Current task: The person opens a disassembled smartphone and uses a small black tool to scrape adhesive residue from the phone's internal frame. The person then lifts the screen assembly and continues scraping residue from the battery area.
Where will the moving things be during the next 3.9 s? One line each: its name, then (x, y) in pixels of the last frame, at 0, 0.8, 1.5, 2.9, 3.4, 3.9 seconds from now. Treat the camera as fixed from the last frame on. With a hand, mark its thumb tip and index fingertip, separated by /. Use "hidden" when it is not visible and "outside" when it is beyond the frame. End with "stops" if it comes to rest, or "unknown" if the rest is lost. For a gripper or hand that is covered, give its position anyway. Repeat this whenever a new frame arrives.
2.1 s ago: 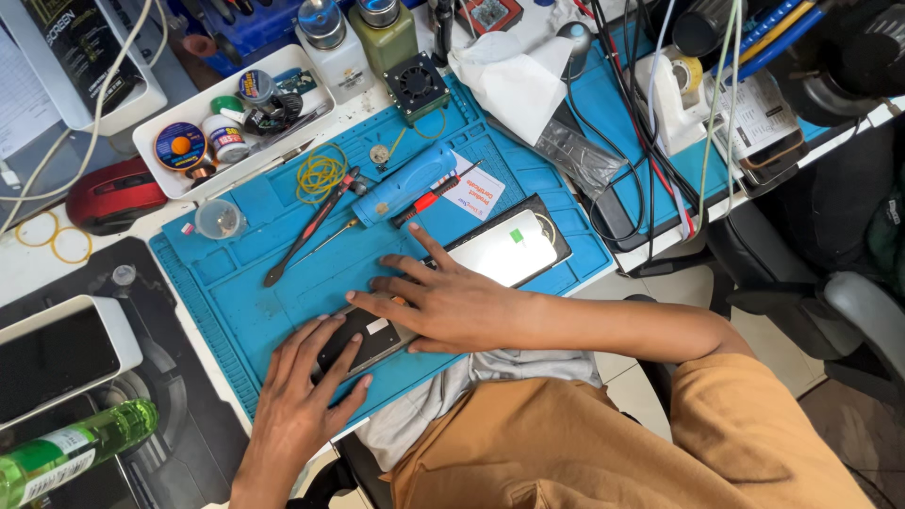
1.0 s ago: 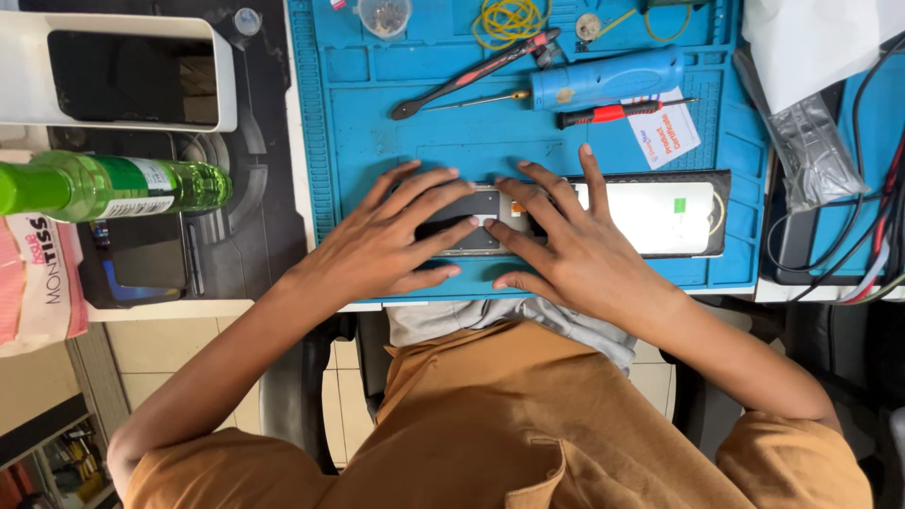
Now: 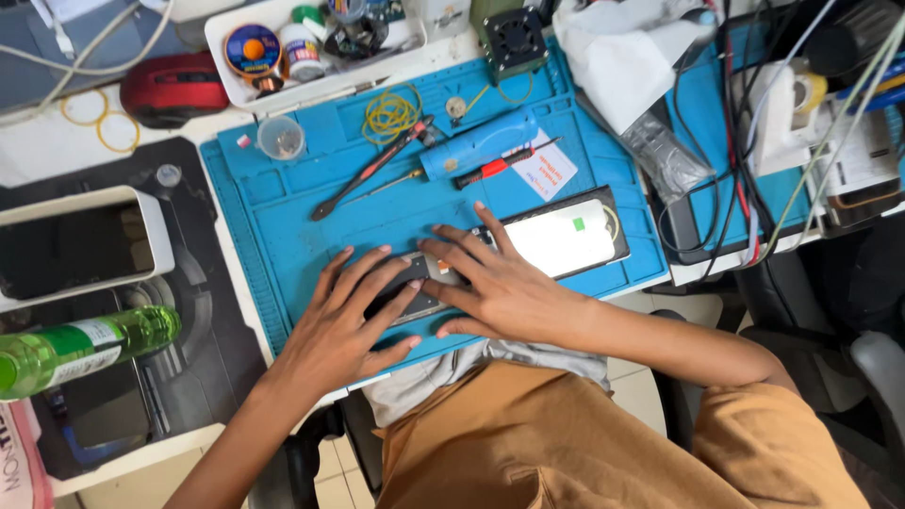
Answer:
silver-backed phone screen assembly: (560, 238) (560, 238) (560, 238) (560, 238) (534, 241) (528, 240)
left hand: (414, 340)/(410, 289) (418, 339)/(410, 291) (409, 330)/(398, 282) (353, 332)/(233, 243) (359, 338)/(252, 256) (358, 335)/(264, 243)
right hand: (438, 338)/(426, 282) (439, 337)/(439, 289) (487, 254)/(472, 245) (566, 178)/(572, 174) (510, 277)/(497, 216) (518, 285)/(496, 211)

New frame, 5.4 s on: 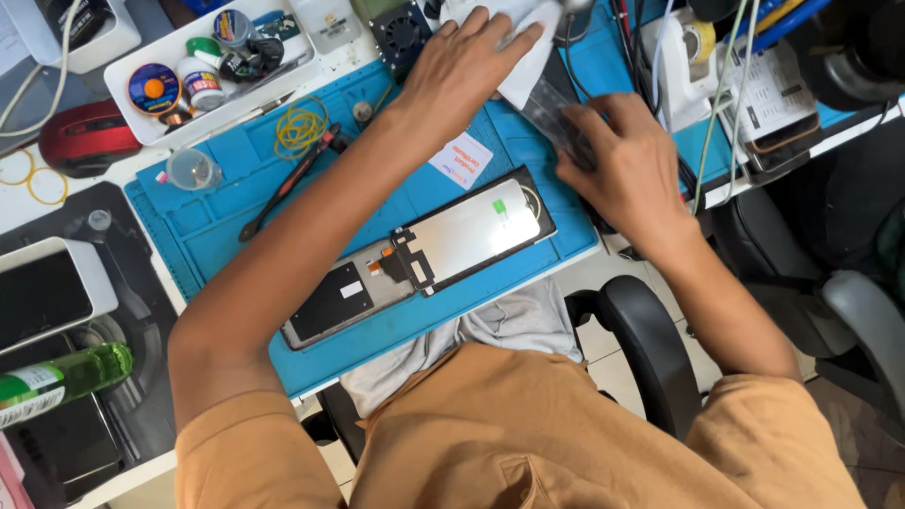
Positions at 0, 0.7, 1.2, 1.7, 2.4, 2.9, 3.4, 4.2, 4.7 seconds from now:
black glue tube: (252, 61) (252, 61) (252, 61) (252, 61) hidden hidden hidden (351, 292) (347, 294)
white tissue: (526, 49) (546, 61) (528, 74) (517, 42) stops
grey plastic sleeve: (554, 120) (624, 89) (622, 104) stops
left hand: (495, 76)/(544, 19) (550, 107)/(549, 16) (438, 87)/(420, 70) (392, 330)/(360, 338) (214, 209)/(205, 186) (125, 244)/(131, 208) (181, 270)/(215, 226) (314, 267)/(310, 263) (310, 273)/(312, 259)
right hand: (558, 153)/(565, 104) (625, 146)/(646, 112) (598, 149)/(604, 115) (775, 20)/(766, 9) (376, 77)/(384, 68) unknown

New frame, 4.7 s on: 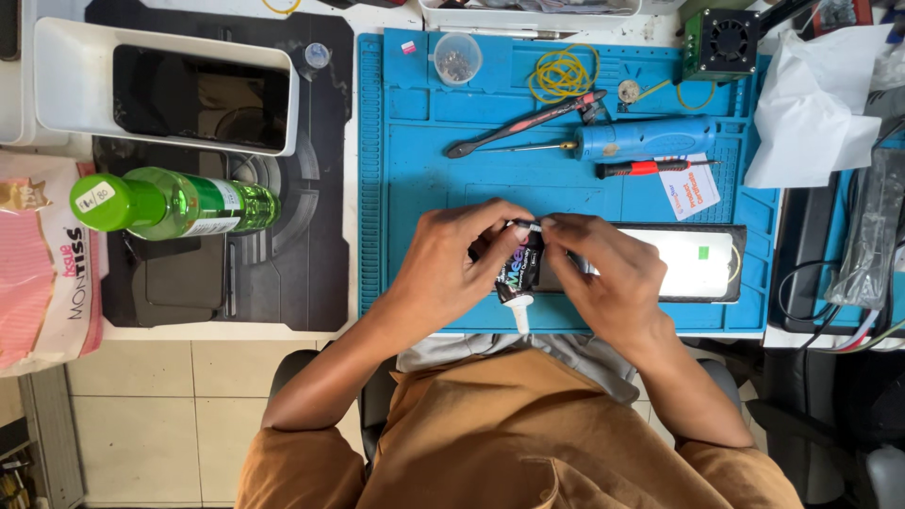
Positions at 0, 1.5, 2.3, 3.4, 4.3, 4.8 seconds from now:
black glue tube: (519, 263) (515, 257) (514, 247) (534, 244) (547, 246) (538, 259)
white glue cap with pin: (520, 317) hidden hidden hidden hidden (530, 243)
left hand: (525, 232)/(527, 217) (530, 237)/(536, 224) (514, 234)/(532, 216) (536, 249)/(546, 218) (554, 261)/(557, 221) (538, 232)/(538, 229)
right hand: (551, 235)/(553, 221) (545, 254)/(549, 225) (542, 234)/(541, 218) (552, 247)/(558, 229) (570, 267)/(588, 242) (566, 277)/(575, 238)

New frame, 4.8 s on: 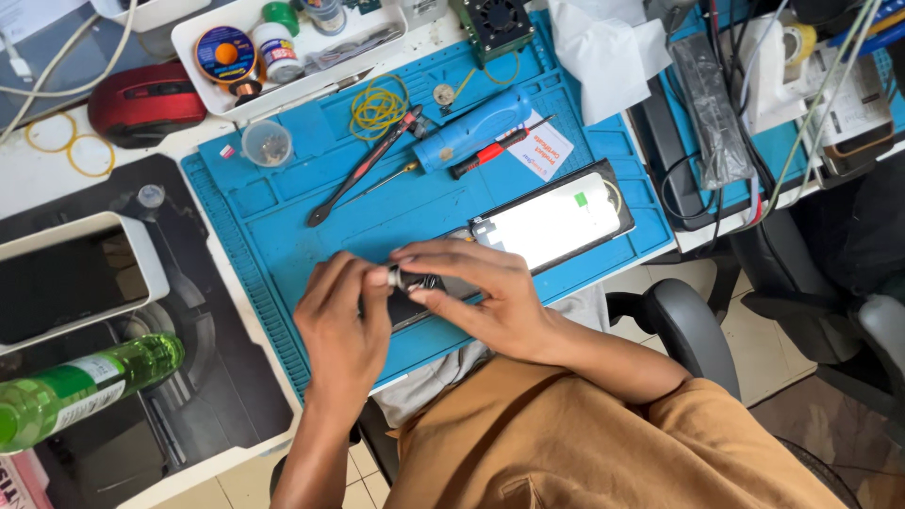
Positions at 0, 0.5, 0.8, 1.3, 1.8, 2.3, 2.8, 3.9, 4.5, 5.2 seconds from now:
black glue tube: (419, 281) (433, 282) (430, 285) (464, 270) (631, 129) (520, 51) (405, 292) (399, 319) stops
white glue cap with pin: (389, 277) (395, 289) (390, 289) (309, 277) (312, 257) (306, 248) stops
left hand: (391, 265)/(385, 264) (403, 285)/(395, 284) (408, 293)/(388, 276) (332, 268)/(323, 261) (326, 260)/(318, 245) (340, 294)/(295, 244) (387, 354)/(330, 270) (392, 348)/(348, 272) stops
right hand: (422, 295)/(408, 261) (434, 299)/(420, 269) (430, 300)/(418, 271) (462, 272)/(464, 244) (621, 139)/(640, 100) (516, 58)/(515, 18) (404, 307)/(397, 272) (408, 322)/(386, 302) stops

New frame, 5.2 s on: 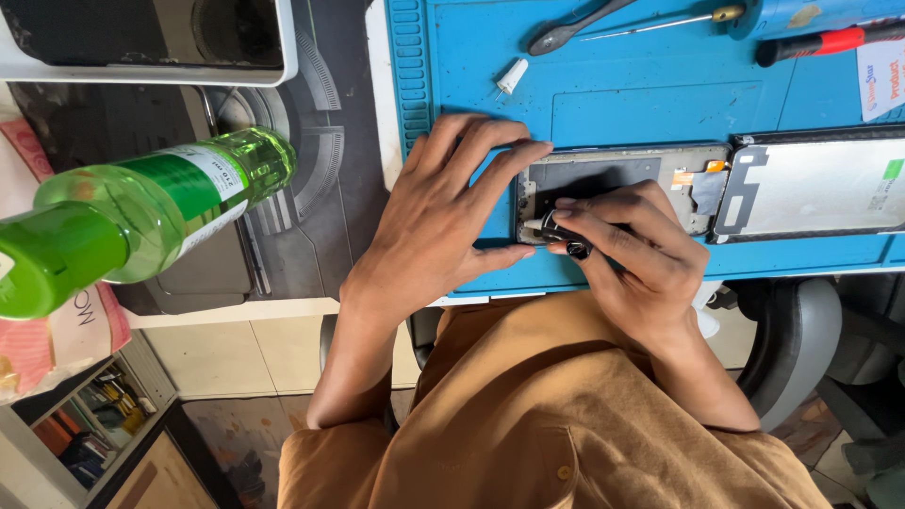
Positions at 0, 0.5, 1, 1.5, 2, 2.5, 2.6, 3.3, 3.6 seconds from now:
left hand: (532, 258)/(540, 146) (531, 257)/(540, 147) (529, 256)/(539, 150) (515, 253)/(539, 141) stops

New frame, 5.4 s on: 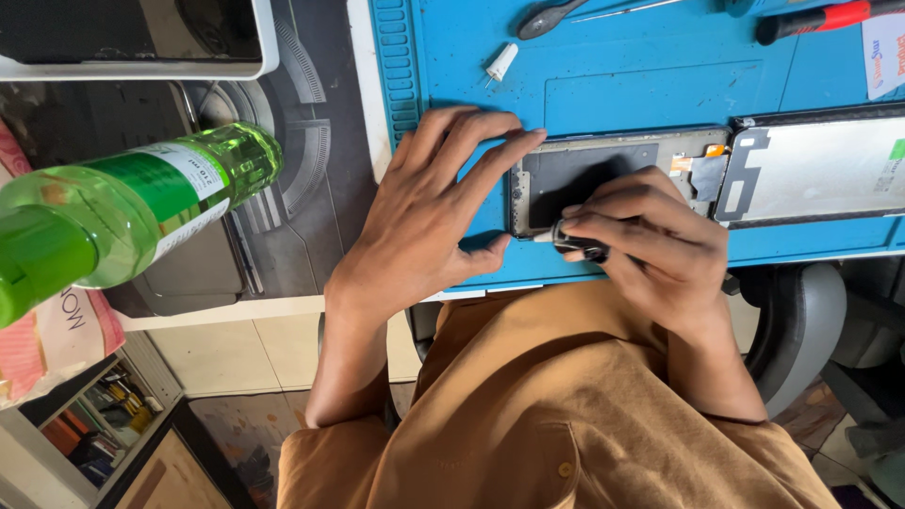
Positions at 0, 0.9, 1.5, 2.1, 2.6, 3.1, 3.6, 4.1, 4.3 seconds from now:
black glue tube: (580, 240) (571, 216) (572, 214) (579, 213) (575, 214) (581, 215) (590, 216) stops
right hand: (581, 235)/(572, 215) (557, 234)/(562, 197) (557, 233)/(555, 197) (563, 230)/(563, 194) (562, 233)/(563, 199) (571, 230)/(569, 196) (578, 225)/(580, 197) stops

